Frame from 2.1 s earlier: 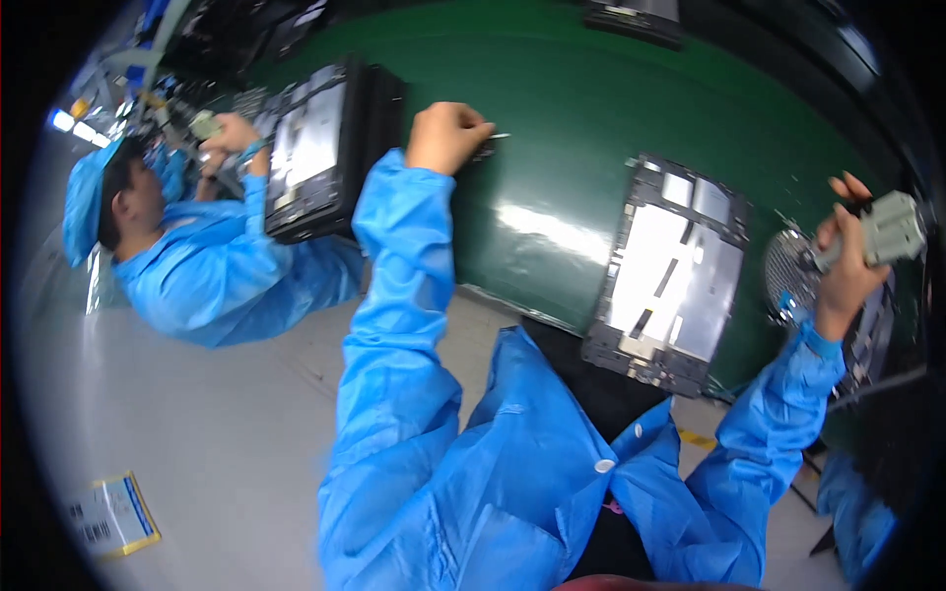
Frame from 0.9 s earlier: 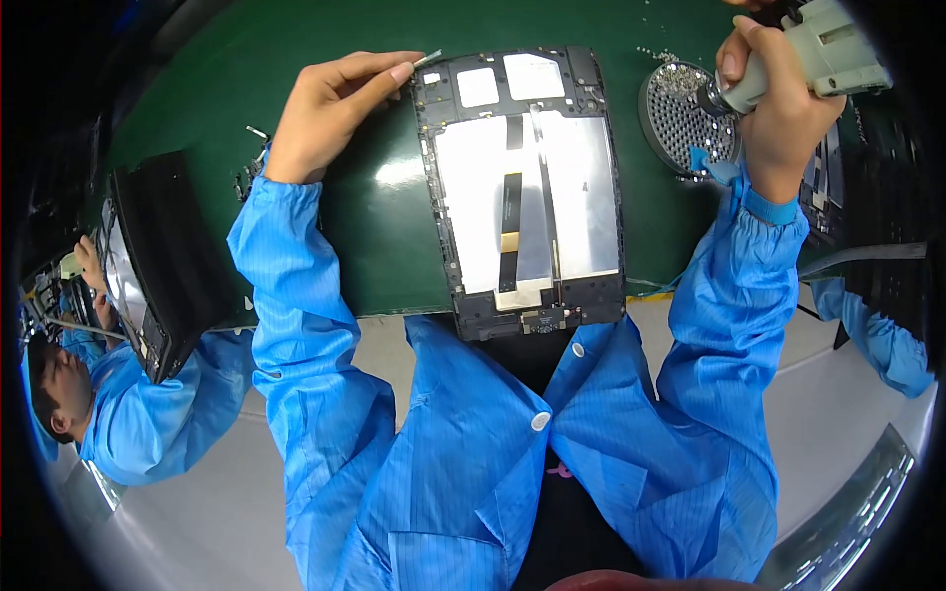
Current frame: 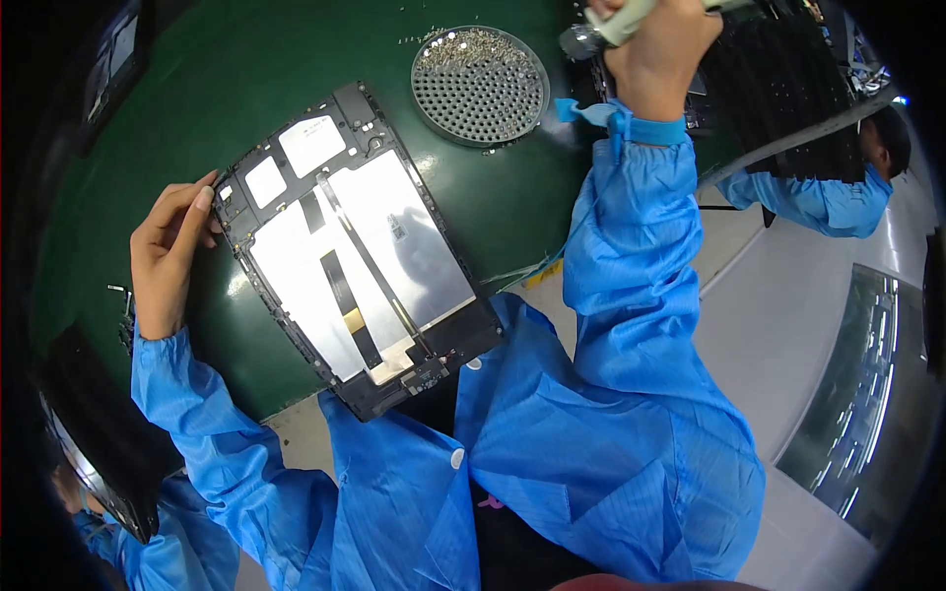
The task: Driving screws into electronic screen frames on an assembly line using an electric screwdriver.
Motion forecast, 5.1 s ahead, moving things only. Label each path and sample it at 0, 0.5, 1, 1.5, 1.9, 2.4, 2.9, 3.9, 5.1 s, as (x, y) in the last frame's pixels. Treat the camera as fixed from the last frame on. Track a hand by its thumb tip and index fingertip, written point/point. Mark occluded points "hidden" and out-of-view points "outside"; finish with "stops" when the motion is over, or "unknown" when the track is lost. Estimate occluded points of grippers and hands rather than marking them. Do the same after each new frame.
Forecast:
pale green electric screwdriver: (628, 18) (544, 40) (531, 63) (529, 62) (552, 43) (234, 131) (186, 181) (178, 191) (144, 121)
small metal bracket: (216, 176) (215, 175) (211, 176) (207, 176) (215, 175) (242, 181) (244, 181) hidden hidden
left hand: (204, 196)/(216, 179) (199, 198)/(210, 180) (195, 201)/(202, 183) (193, 200)/(199, 181) (201, 194)/(211, 176) (227, 192)/(235, 178) (228, 186)/(240, 171) (227, 183)/(240, 168) (207, 225)/(198, 189)
right hand: outside outside outside outside outside (129, 85)/(133, 82) (108, 146)/(108, 145) (99, 169)/(118, 184) (110, 183)/(112, 158)

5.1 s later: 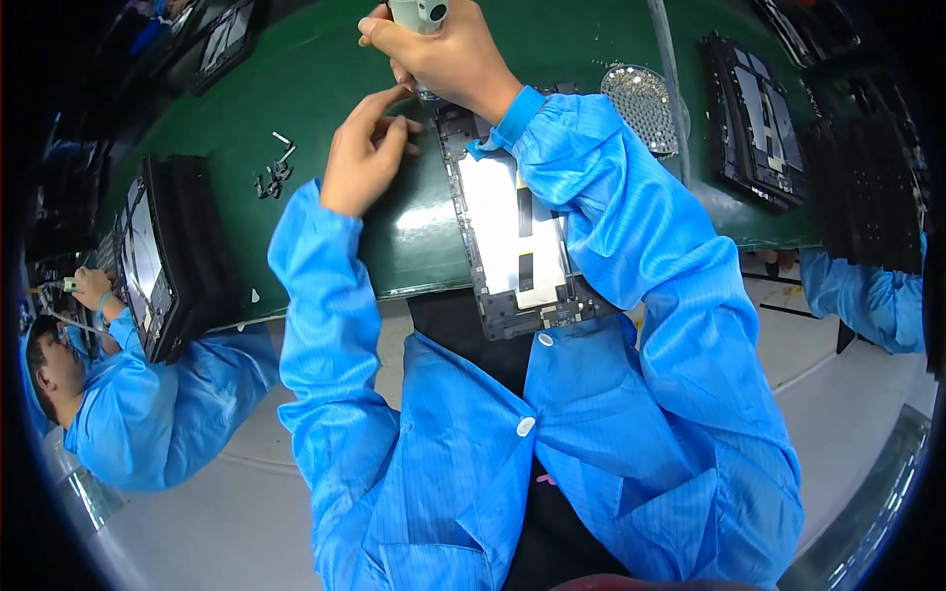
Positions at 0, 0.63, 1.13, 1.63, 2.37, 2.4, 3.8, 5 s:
pale green electric screwdriver: (418, 18) (760, 24) (791, 76) (713, 81) (744, 86) (740, 86) (724, 98) (736, 89)
black and silver screen frame: (514, 219) (468, 32) outside outside stops
round perforated screw tray: (643, 111) (643, 111) (643, 111) (650, 110) (577, 108) (564, 116) (551, 129) (524, 115)
left hand: (412, 128)/(414, 100) (483, 119)/(445, 75) outside (608, 151)/(619, 85) (554, 166)/(538, 57) (539, 175)/(521, 67) (543, 184)/(516, 82) (541, 171)/(480, 50)
right hand: (370, 39)/(369, 27) (717, 10)/outside (755, 45)/(752, 34) (699, 30)/(686, 28) (738, 41)/(722, 41) (736, 42)/(720, 42) (732, 38)/(715, 41) (736, 37)/(710, 33)

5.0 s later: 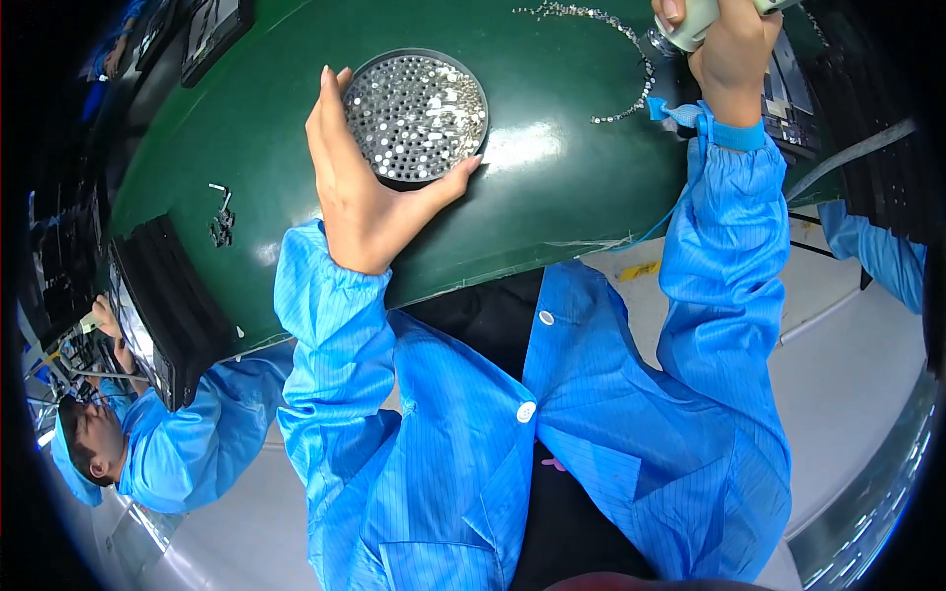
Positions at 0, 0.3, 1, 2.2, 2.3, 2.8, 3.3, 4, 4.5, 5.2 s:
pale green electric screwdriver: (707, 15) (716, 7) (724, 2) (612, 18) (596, 20) (539, 41) (542, 43) (564, 2) outside outside
round perforated screw tray: (414, 117) (416, 138) (429, 138) (550, 68) stops
left hand: (467, 163)/(330, 66) (474, 176)/(329, 114) (459, 201)/(353, 88) (511, 124)/(465, 30) (505, 121)/(474, 61) (504, 119)/(483, 63) (503, 115)/(480, 65) (476, 71)/(494, 60) (438, 61)/(489, 73) (448, 69)/(487, 87)

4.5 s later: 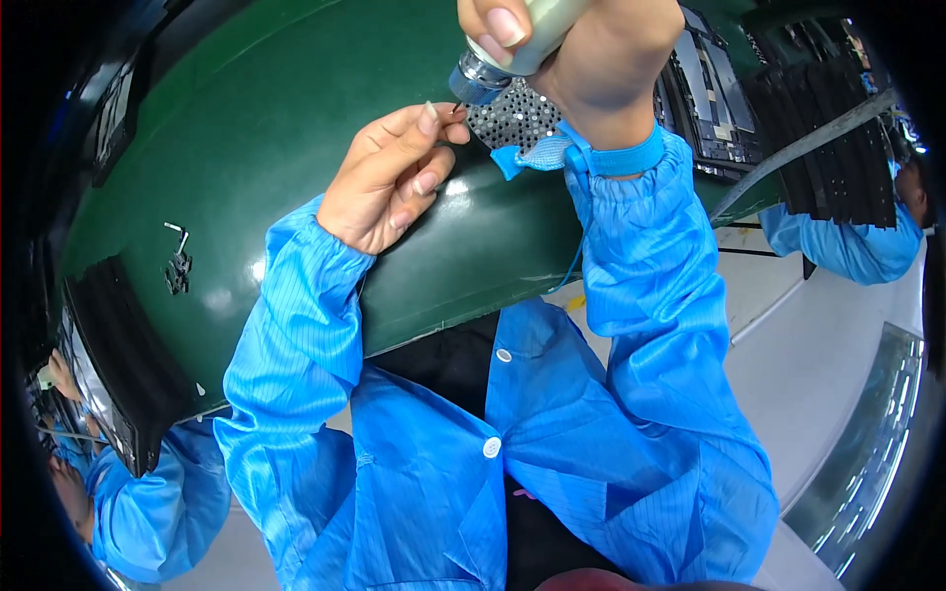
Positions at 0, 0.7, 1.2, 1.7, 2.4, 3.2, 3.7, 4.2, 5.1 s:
pale green electric screwdriver: (535, 30) (530, 32) (529, 28) outside outside outside outside outside outside
black and silver screen frame: hidden hidden hidden hidden hidden outside (345, 247) (386, 241) (395, 246)
left hand: (416, 100)/(463, 114) (429, 108)/(465, 128) (430, 113)/(467, 131) (409, 85)/(473, 111) outside outside (339, 262)/(275, 227) (392, 243)/(317, 203) (184, 239)/(172, 249)

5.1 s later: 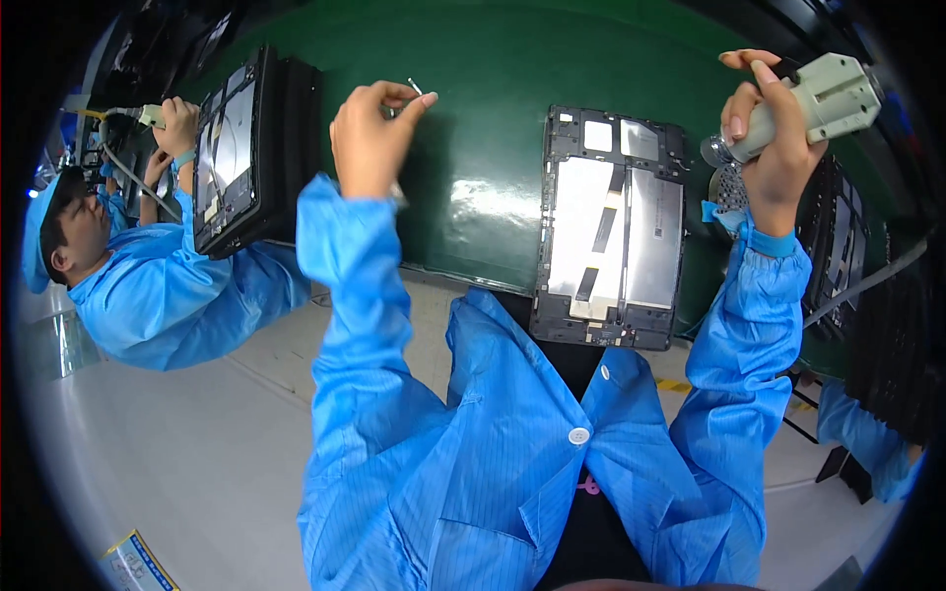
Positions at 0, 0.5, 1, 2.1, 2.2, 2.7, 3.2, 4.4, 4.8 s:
pale green electric screwdriver: (806, 106) (788, 93) (603, 53) (575, 85) (584, 85) (568, 96) (566, 96) (581, 28) (575, 41)
small metal bracket: (417, 89) (443, 66) (576, 112) (570, 111) (577, 109) (573, 113) hidden hidden hidden
left hand: (431, 100)/(408, 99) (434, 68)/(426, 69) (565, 112)/(564, 104) (557, 108)/(562, 109) (556, 103)/(562, 104) (550, 105)/(557, 101) (548, 105)/(554, 104) stops
right hand: (767, 68)/(744, 59) (741, 50)/(724, 39) outside outside/(538, 8) (541, 34)/(539, 43) (548, 2)/(539, 18) (532, 3)/(531, 31) (639, 6)/(533, 13) outside/(533, 20)

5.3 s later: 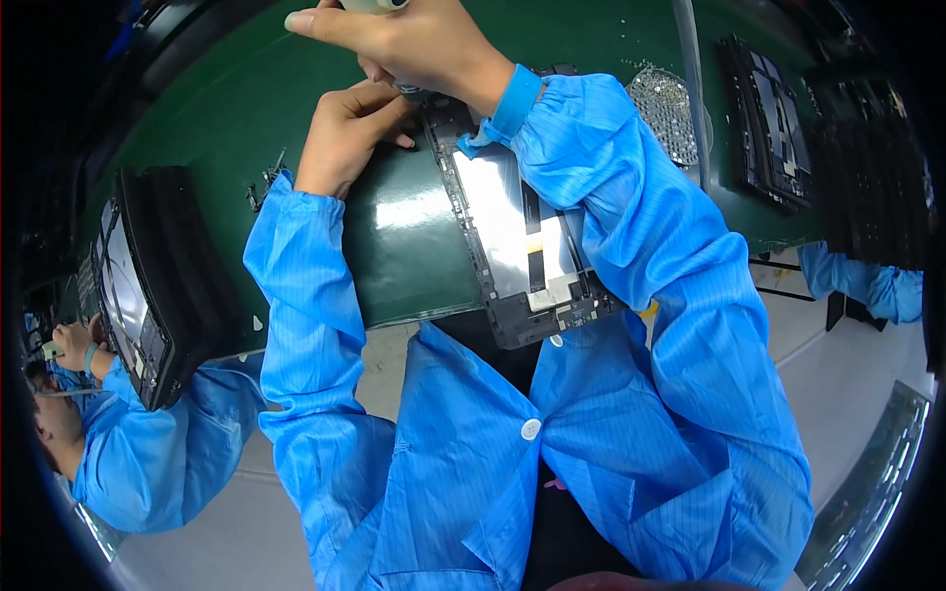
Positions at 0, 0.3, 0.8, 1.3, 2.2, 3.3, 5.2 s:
pale green electric screwdriver: (387, 18) (398, 55) (402, 68) outside (383, 35) outside (374, 14)
left hand: (407, 102)/(417, 101) (408, 102)/(418, 101) (409, 101)/(419, 102) (410, 109)/(419, 108) (411, 101)/(418, 99) (388, 93)/(395, 89) (399, 93)/(406, 92)
right hand: (300, 16)/(338, 15) (319, 20)/(345, 20) (319, 21)/(348, 27) outside/(336, 29) outside/(347, 15) outside/(328, 11) outside/(385, 26)

